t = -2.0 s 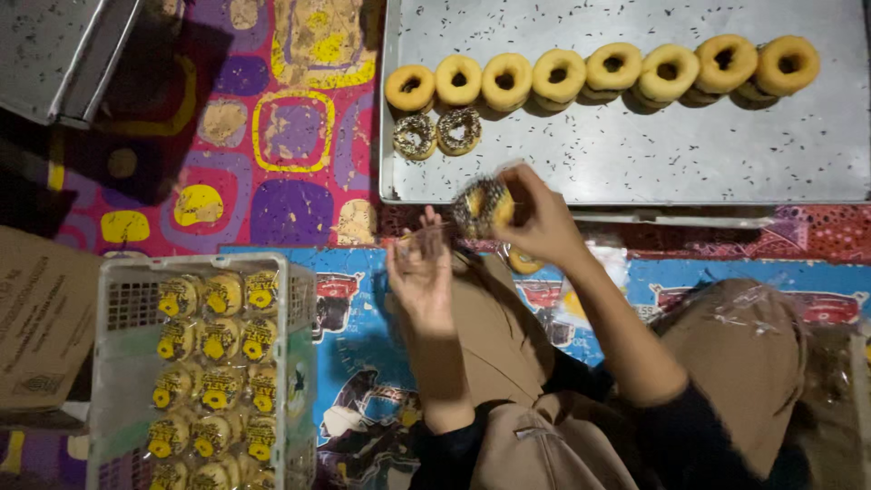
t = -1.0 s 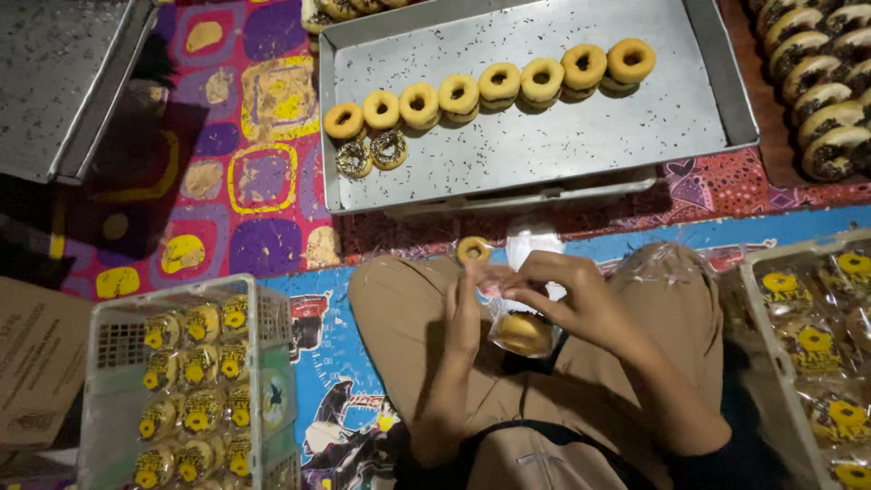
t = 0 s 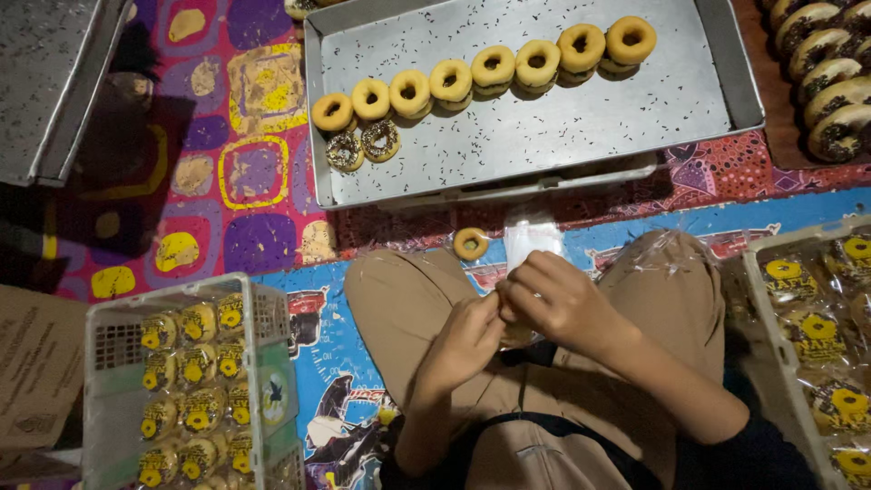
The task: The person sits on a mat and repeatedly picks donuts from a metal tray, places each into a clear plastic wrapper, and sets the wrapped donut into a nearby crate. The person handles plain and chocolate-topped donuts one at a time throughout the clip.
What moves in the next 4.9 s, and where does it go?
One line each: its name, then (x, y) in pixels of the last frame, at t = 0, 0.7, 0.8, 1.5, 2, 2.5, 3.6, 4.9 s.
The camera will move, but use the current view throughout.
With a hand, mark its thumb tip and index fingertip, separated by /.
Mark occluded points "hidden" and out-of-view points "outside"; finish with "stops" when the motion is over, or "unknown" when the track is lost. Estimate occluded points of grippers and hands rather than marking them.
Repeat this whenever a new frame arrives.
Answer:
chocolate sprinkle donut: (516, 327) (484, 268) (474, 294) (438, 284) (472, 229) stops
chocolate sprinkle donut: (381, 140) (381, 140) (381, 140) (381, 140) (381, 140) (381, 140) (418, 236) (544, 333)
clear wrapper with yellow logo: (516, 323) (482, 268) (474, 291) (438, 288) (472, 230) stops
clear wrapper with yellow logo: hidden hidden hidden hidden (532, 267) (541, 269) (387, 251) (541, 329)
left hand: (500, 316)/(506, 311) (439, 268)/(422, 237) (453, 258)/(469, 253) (425, 295)/(419, 300) (463, 237)/(449, 224) (553, 260)/(558, 252) (365, 244)/(377, 228) (526, 306)/(528, 301)
right hand: (518, 305)/(515, 285) (478, 285)/(505, 218) (475, 289)/(486, 231) (470, 300)/(466, 308) (541, 262)/(541, 249) (553, 286)/(544, 273) (427, 256)/(434, 216) (548, 311)/(527, 279)

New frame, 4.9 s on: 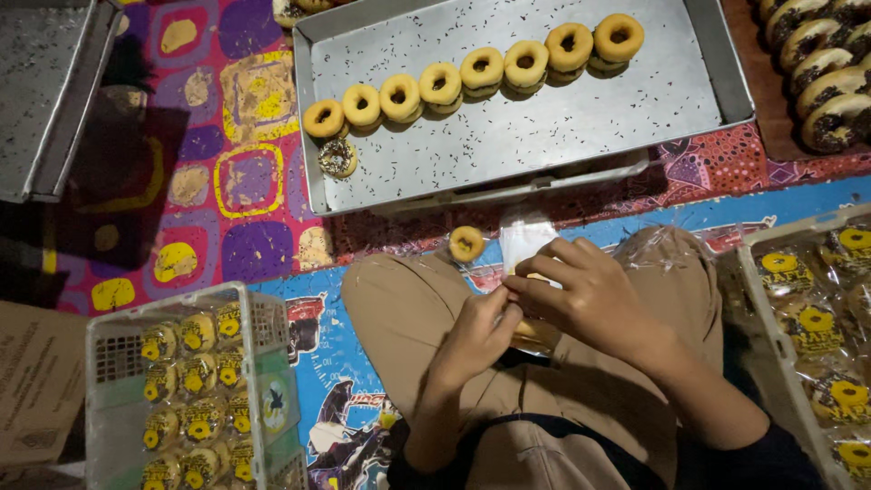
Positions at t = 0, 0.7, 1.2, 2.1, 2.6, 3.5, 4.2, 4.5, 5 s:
chocolate sprinkle donut: (533, 331) (473, 261) (462, 310) (467, 239) (461, 246) stops
chocolate sprinkle donut: (338, 158) (338, 158) (338, 158) (338, 158) (338, 158) (333, 153) (391, 254) (456, 281) (489, 333)
clear wrapper with yellow logo: (531, 327) (470, 265) (462, 300) (467, 239) (461, 246) stops
clear wrapper with yellow logo: hidden hidden hidden (523, 265) (519, 263) (312, 281) (388, 252) (450, 276) (487, 329)
left hand: (516, 304)/(518, 299) (454, 281)/(433, 246) (431, 266)/(431, 269) (455, 223)/(450, 224) (506, 241)/(485, 220) (273, 281)/(289, 264) (363, 250)/(369, 213) (429, 248)/(447, 237) (478, 309)/(479, 304)
right hand: (536, 308)/(514, 278) (472, 290)/(486, 224) (471, 255)/(471, 262) (529, 251)/(530, 243) (528, 265)/(528, 265) (338, 168)/(346, 134) (419, 281)/(415, 244) (472, 297)/(462, 285) (491, 306)/(466, 285)

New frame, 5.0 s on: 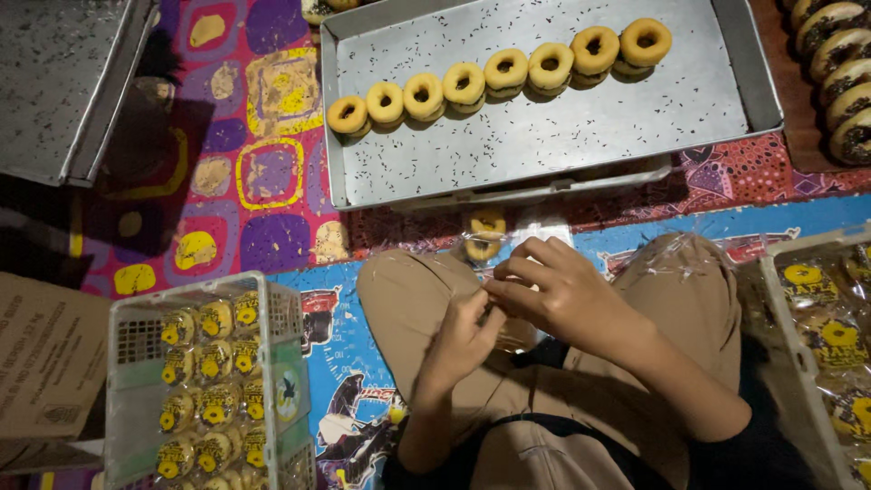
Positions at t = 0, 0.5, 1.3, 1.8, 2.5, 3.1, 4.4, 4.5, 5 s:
wrapped donut: hidden hidden hidden hidden hidden hidden (504, 244) (569, 260) outside
chocolate sprinkle donut: (487, 223) (487, 223) (487, 223) (487, 223) (487, 223) (487, 223) (503, 237) (577, 250) outside
chocolate sprinkle donut: (482, 246) (482, 246) (482, 246) (482, 246) (532, 261) hidden hidden hidden hidden
chocolate sprinkle donut: (513, 331) (441, 273) (429, 285) (471, 301) (607, 298) (735, 372) hidden hidden hidden
clear wrapper with yellow logo: (487, 223) (487, 223) (487, 223) (487, 223) (487, 223) (487, 223) (503, 237) (577, 250) outside
clear wrapper with yellow logo: (482, 246) (482, 246) (482, 246) (482, 246) (532, 261) hidden hidden hidden hidden
clear wrapper with yellow logo: (512, 327) (437, 271) (430, 282) (468, 305) (602, 300) (722, 373) hidden hidden hidden
left hand: (502, 306)/(504, 302) (417, 273)/(418, 247) (396, 266)/(397, 267) (444, 306)/(426, 290) (534, 266)/(530, 251) (729, 341)/(729, 342) (522, 248)/(481, 214) (571, 276)/(546, 214) (623, 263)/(629, 241)
right hand: (518, 304)/(495, 282) (598, 235)/(620, 181) (453, 256)/(453, 264) (474, 336)/(473, 295) (613, 300)/(619, 267) (732, 390)/(762, 330) (859, 283)/outside (759, 319)/(784, 248) outside

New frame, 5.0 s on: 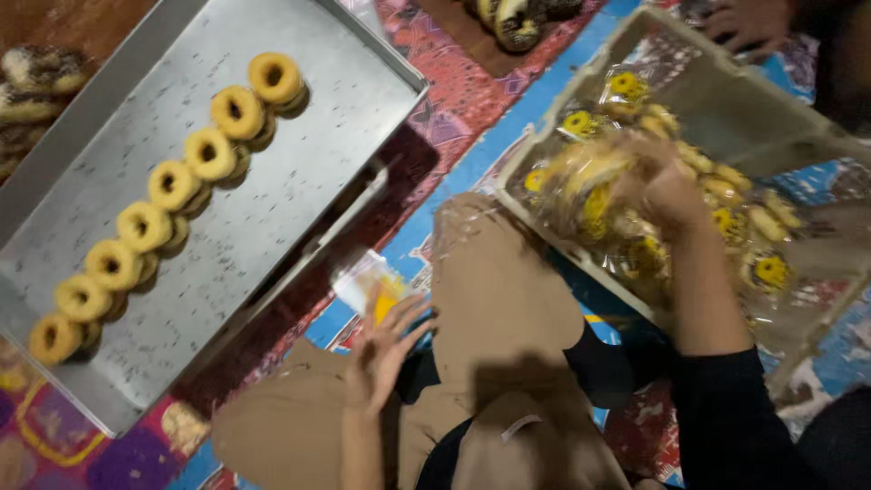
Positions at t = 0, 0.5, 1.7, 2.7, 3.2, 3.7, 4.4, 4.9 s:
chocolate-topped golden donut: (275, 78) (275, 78) (275, 78) (248, 106) (282, 360) (250, 382) (383, 450) (345, 402)
clear wrapper with yellow logo: hidden (373, 298) (363, 301) (251, 333) (279, 346) (251, 368) (384, 432) (348, 395)
left hand: (364, 339)/(382, 281) (288, 364)/(304, 324) (390, 331)/(386, 309) (206, 354)/(217, 331) (249, 372)/(244, 335) (240, 409)/(244, 347) (362, 417)/(371, 404) (305, 418)/(325, 394)
right hand: (605, 187)/(605, 156) (673, 114)/(696, 141) (365, 337)/(346, 316) (249, 135)/(256, 99) (296, 391)/(275, 359) (289, 429)/(292, 418) (349, 445)/(307, 448) (388, 232)/(367, 222)

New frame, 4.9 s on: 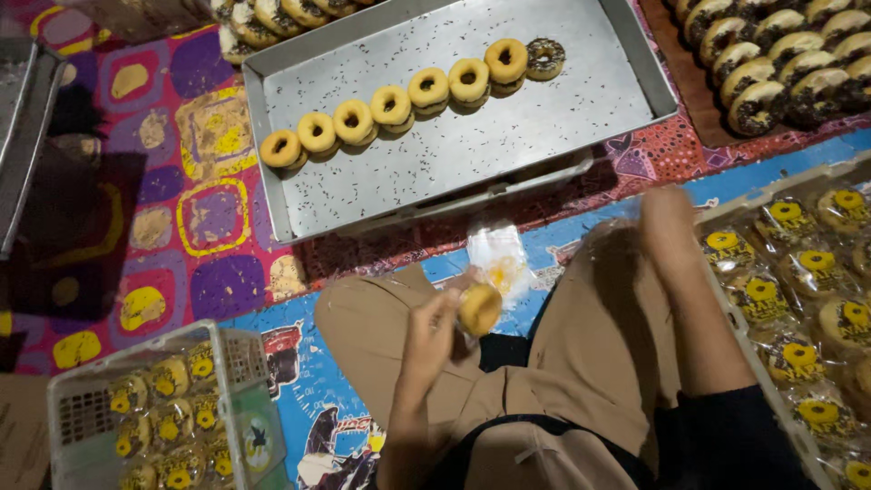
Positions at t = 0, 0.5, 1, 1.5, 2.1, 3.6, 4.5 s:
chocolate-topped golden donut: (478, 308) (462, 293) (426, 289) (432, 271) (442, 253) stops
chocolate-topped golden donut: (505, 59) (505, 59) (505, 59) (505, 59) (505, 59) (494, 47) (438, 249)
clear wrapper with yellow logo: (475, 308) (462, 295) (428, 287) (432, 276) (443, 254) stops
clear wrapper with yellow logo: hidden hidden hidden (490, 267) (494, 272) (370, 237) (428, 243)
left hand: (458, 292)/(473, 288) (418, 276)/(424, 251) (387, 270)/(393, 274) (414, 269)/(408, 274) (455, 268)/(440, 254) (343, 241)/(357, 227) (407, 239)/(411, 210)
right hand: (632, 178)/(622, 162) (458, 304)/(465, 242) (449, 257)/(447, 262) (500, 250)/(498, 233) (497, 273)/(497, 271) (489, 63)/(510, 41) (500, 272)/(483, 262)

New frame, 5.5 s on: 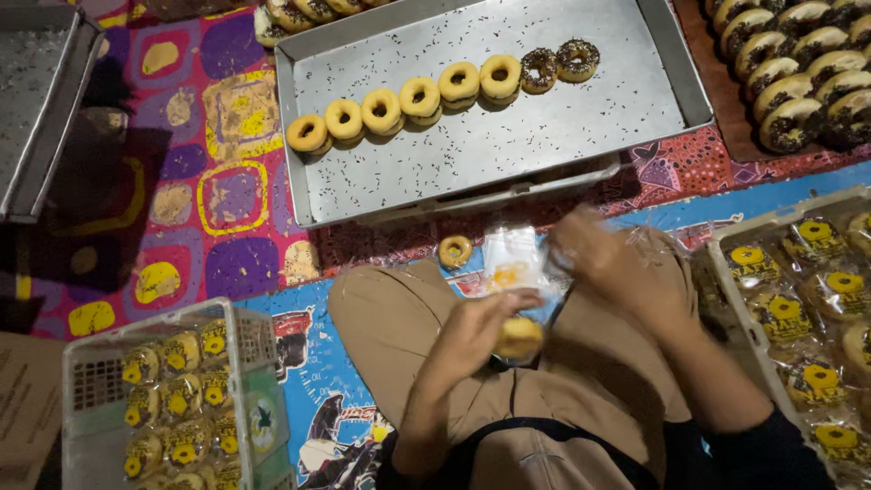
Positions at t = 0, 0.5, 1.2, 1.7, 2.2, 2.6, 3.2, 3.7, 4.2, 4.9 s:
chocolate-topped golden donut: (517, 336) (493, 278) (440, 273) (421, 301) (456, 251) stops
chocolate sprinkle donut: (576, 60) (576, 60) (576, 60) (576, 60) (576, 60) (576, 60) (576, 60) (587, 48) (479, 229) (532, 349)
clear wrapper with yellow logo: (516, 327) (487, 276) (442, 269) (421, 302) (456, 251) stops
clear wrapper with yellow logo: hidden hidden hidden (506, 269) (506, 269) (503, 274) (496, 196) (404, 214) (469, 217) (528, 342)
left hand: (506, 307)/(520, 303) (470, 295)/(444, 256) (411, 259)/(413, 263) (401, 299)/(393, 307) (452, 249)/(436, 234) (460, 249)/(452, 234) (463, 214)/(474, 180) (377, 220)/(386, 214) (436, 216)/(451, 192) (510, 301)/(525, 297)
right hand: (557, 252)/(559, 237) (486, 299)/(505, 234) (474, 259)/(472, 267) (496, 322)/(512, 327) (516, 256)/(512, 236) (506, 268)/(507, 269) (499, 280)/(488, 225) (571, 70)/(601, 40) (481, 251)/(496, 208) (505, 292)/(509, 263)

